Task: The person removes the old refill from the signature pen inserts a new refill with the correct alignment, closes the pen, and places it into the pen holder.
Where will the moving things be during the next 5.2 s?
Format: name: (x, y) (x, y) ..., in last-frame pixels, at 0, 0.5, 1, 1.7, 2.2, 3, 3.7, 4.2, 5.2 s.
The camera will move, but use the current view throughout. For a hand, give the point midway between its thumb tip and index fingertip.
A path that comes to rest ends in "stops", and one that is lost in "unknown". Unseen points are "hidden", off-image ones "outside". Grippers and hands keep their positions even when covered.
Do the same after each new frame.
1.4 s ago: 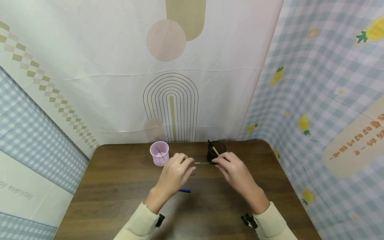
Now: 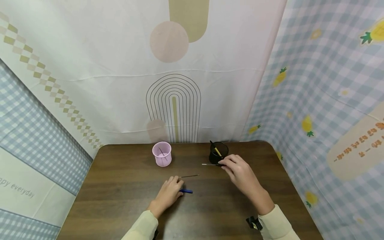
blue pen barrel: (186, 191) (186, 191) (187, 191) (187, 185) (187, 177) (191, 168) (194, 165) (196, 165) (199, 165)
left hand: (184, 189) (184, 190) (184, 190) (184, 185) (184, 178) (189, 169) (191, 166) (192, 165) (195, 164)

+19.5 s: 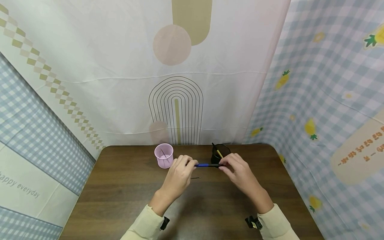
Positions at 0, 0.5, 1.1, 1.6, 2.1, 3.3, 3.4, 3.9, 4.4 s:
blue pen barrel: (202, 165) (201, 165) (202, 166) (203, 166) (204, 165) (213, 150) (214, 149) (223, 147) (224, 149)
black pen section with refill: (215, 165) (215, 165) (216, 166) (216, 166) (214, 164) (227, 148) (228, 148) (235, 144) (232, 145)
left hand: (198, 165) (198, 165) (198, 165) (200, 165) (200, 166) (188, 166) (187, 166) (184, 170) (182, 173)
right hand: (221, 166) (220, 166) (220, 167) (214, 167) (213, 165) (230, 149) (231, 148) (236, 145) (235, 144)

